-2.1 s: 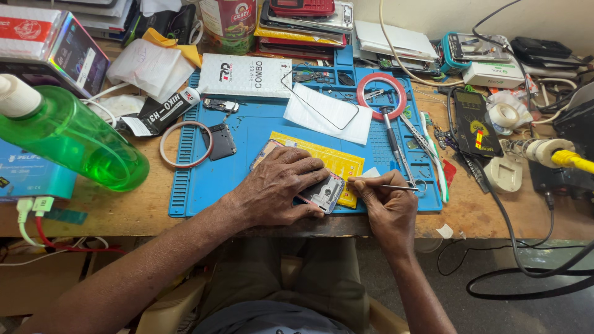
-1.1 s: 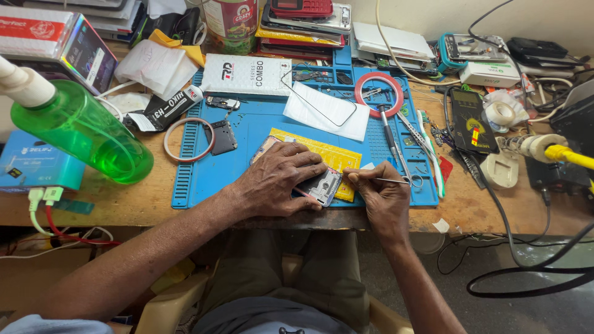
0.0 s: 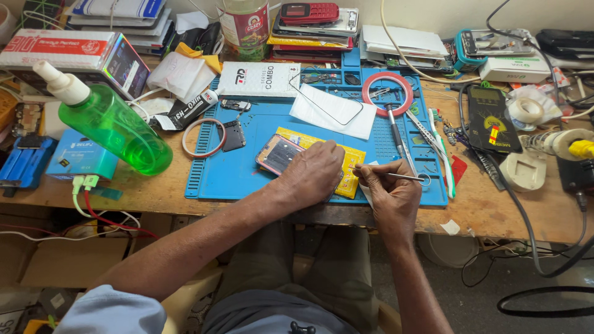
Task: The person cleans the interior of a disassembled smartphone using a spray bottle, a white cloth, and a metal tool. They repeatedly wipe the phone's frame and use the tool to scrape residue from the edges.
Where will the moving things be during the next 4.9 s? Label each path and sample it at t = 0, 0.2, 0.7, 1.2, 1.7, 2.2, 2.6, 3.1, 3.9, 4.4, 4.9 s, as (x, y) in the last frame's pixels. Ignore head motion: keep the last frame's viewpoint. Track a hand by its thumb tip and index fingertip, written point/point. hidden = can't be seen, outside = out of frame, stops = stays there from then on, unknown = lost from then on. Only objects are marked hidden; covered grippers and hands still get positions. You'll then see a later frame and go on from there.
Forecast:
thin metal scraping tool: (391, 174) (388, 173) (393, 172) (391, 173) (383, 162) (355, 175) hidden hidden hidden (308, 233) (256, 246)
thin red tape backing strip: hidden hidden hidden hidden hidden hidden hidden (286, 147) (204, 104) (208, 214) (218, 222)
left hand: (336, 170)/(334, 161) (338, 164)/(332, 157) (339, 173)/(332, 167) (334, 167)/(332, 161) (334, 157)/(329, 155) (320, 141)/(320, 147) (317, 139)/(321, 144) (288, 115)/(294, 120) (138, 52)/(153, 63) (187, 193)/(186, 180) (184, 228)/(206, 207)
right hand: (365, 167)/(373, 169) (359, 170)/(366, 170) (369, 166)/(378, 162) (366, 168)/(375, 162) (368, 169)/(356, 165) (347, 179)/(340, 178) (333, 188)/(330, 175) (330, 198)/(322, 183) (329, 196)/(323, 185) (299, 220)/(291, 206) (231, 224)/(231, 210)

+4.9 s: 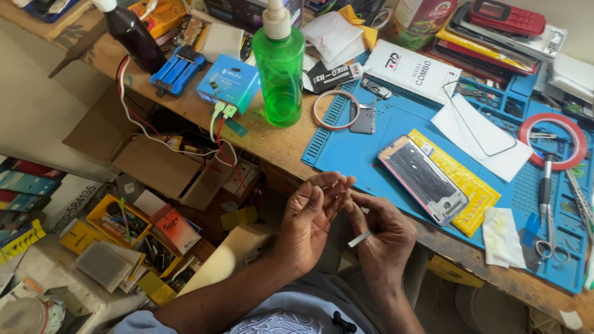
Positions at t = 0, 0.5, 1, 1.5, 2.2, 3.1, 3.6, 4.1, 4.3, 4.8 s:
thin metal scraping tool: (365, 236) (339, 243) hidden hidden (304, 253) (415, 304) (421, 297) (453, 319) outside outside
left hand: (317, 189)/(337, 178) (324, 223)/(324, 205) (248, 201)/(258, 207) (229, 201)/(225, 198) (290, 228)/(293, 224) (249, 192)/(249, 193) (272, 191)/(272, 195) (348, 219)/(350, 212) (392, 232)/(391, 225) (415, 228)/(414, 220)
right hand: (348, 203)/(353, 191) (332, 219)/(332, 207) (400, 251)/(398, 230) (410, 263)/(406, 242) (309, 236)/(305, 223) (409, 283)/(374, 259) (407, 271)/(375, 250) (448, 302)/(412, 269) (486, 317)/(446, 279) outside/(463, 307)

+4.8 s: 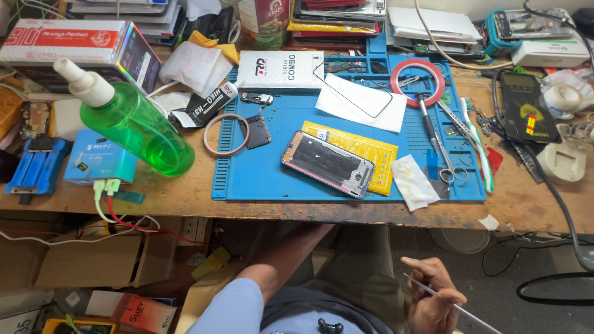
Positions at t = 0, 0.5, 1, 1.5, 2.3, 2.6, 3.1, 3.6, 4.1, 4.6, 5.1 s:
thin metal scraping tool: (453, 304) (441, 245) (394, 191) (389, 194) (390, 195) (386, 197) (399, 194) (419, 189) (376, 213) (375, 214) (369, 211)
left hand: (355, 201)/(352, 194) (369, 271)/(366, 269) (316, 180)/(326, 134) (316, 178)/(326, 133) (314, 179)/(325, 134) (316, 179)/(325, 135) (315, 180)/(333, 148) (335, 186)/(348, 193) (341, 186)/(346, 183) (333, 182)/(356, 190) (336, 185)/(342, 183)
right hand: (459, 288)/(409, 261) (406, 233)/(408, 221) (364, 191)/(366, 186) (361, 191)/(363, 187) (364, 193)/(366, 190) (360, 194)/(362, 191) (372, 189)/(375, 186) (392, 182)/(399, 179) (365, 200)/(361, 184) (363, 199)/(359, 185) (353, 203)/(354, 189)

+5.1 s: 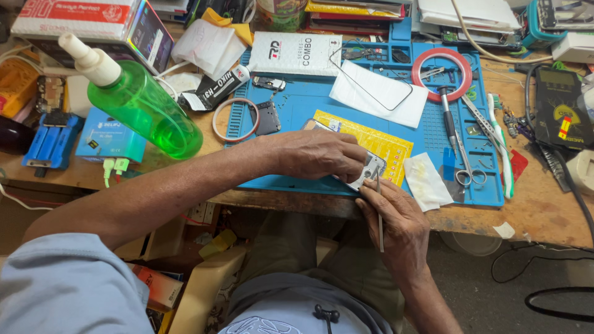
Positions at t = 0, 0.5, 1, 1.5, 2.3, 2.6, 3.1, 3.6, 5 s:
thin metal scraping tool: (380, 210) (380, 210) (380, 207) (376, 210) (334, 282) (323, 273) (331, 261) (348, 266) (398, 262)
thin red tape backing strip: hidden (329, 160) (317, 129) (268, 78) (301, 256) hidden hidden hidden hidden
left hand: (346, 181)/(352, 180) (334, 148)/(336, 148) (320, 103)/(325, 112) (260, 25)/(263, 34) (294, 247)/(299, 229) (291, 236)/(298, 231) (311, 244)/(317, 240) (321, 247)/(326, 248) (355, 170)/(348, 160)
right hand: (362, 201)/(365, 186) (365, 201)/(365, 188) (367, 201)/(366, 187) (366, 203)/(364, 189) (313, 289)/(312, 273) (303, 259)/(304, 252) (320, 250)/(318, 240) (331, 256)/(333, 250) (375, 252)/(368, 244)

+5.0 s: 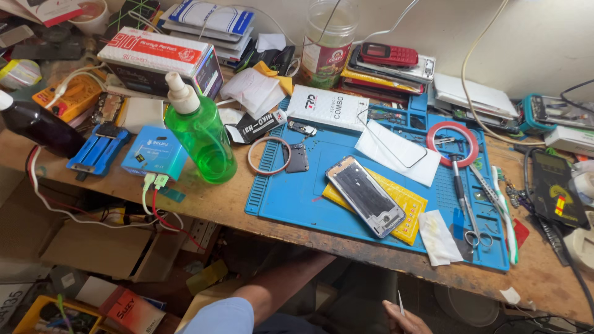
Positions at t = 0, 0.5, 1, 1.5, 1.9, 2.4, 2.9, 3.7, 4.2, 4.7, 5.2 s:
disassembled smartphone frame: (365, 197) (365, 197) (371, 189) (368, 186) (367, 187) (372, 176) (370, 183) (371, 192) (366, 186) (362, 184) (360, 182)
thin metal scraping tool: (403, 315) (428, 299) (410, 210) (378, 209) (408, 237) (436, 223) (411, 247) (459, 233) (456, 239) (445, 230) (439, 226)
small stained white cloth: (439, 238) (439, 238) (439, 238) (439, 238) (439, 238) (439, 238) (439, 238) (425, 219) (438, 216) (429, 192) (429, 192)
left hand: (365, 215)/(359, 204) (369, 218)/(365, 212) (385, 324)/(388, 311) (336, 196)/(341, 154) (335, 193)/(339, 163) (343, 202)/(350, 154) (356, 223)/(349, 168) (373, 240)/(393, 207) (363, 233)/(386, 201) (362, 228)/(381, 198) (364, 227)/(380, 197)
right hand: (380, 301)/(373, 291) (408, 283)/(414, 263) (379, 227)/(397, 184) (356, 248)/(370, 215) (373, 248)/(387, 219) (408, 211)/(427, 193) (388, 231)/(409, 206) (434, 219)/(431, 206) (443, 220)/(445, 198) (414, 214)/(412, 203) (410, 214)/(410, 204)

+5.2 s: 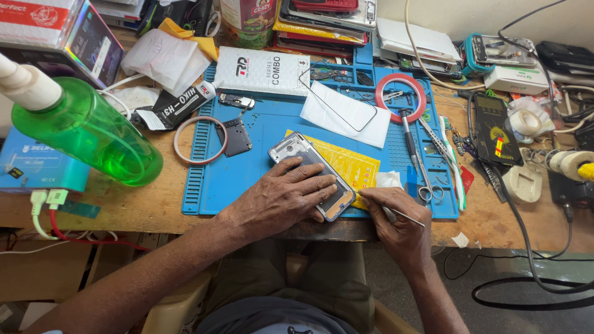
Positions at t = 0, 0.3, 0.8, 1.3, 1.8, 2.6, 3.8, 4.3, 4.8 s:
thin metal scraping tool: (394, 210) (382, 205) (378, 194) (379, 199) (374, 191) (363, 185) (348, 165) (343, 168) (332, 155)
left hand: (319, 221)/(333, 186) (320, 221)/(334, 185) (319, 222)/(333, 186) (319, 220)/(331, 185) (318, 221)/(329, 188) (317, 224)/(328, 194) stops
right hand: (365, 200)/(364, 190) (360, 196)/(357, 186) (359, 191)/(355, 184) (357, 192)/(350, 181) (357, 188)/(348, 178) (343, 182)/(338, 172) (329, 165)/(323, 154) (317, 155)/(311, 146) (312, 152)/(305, 142)

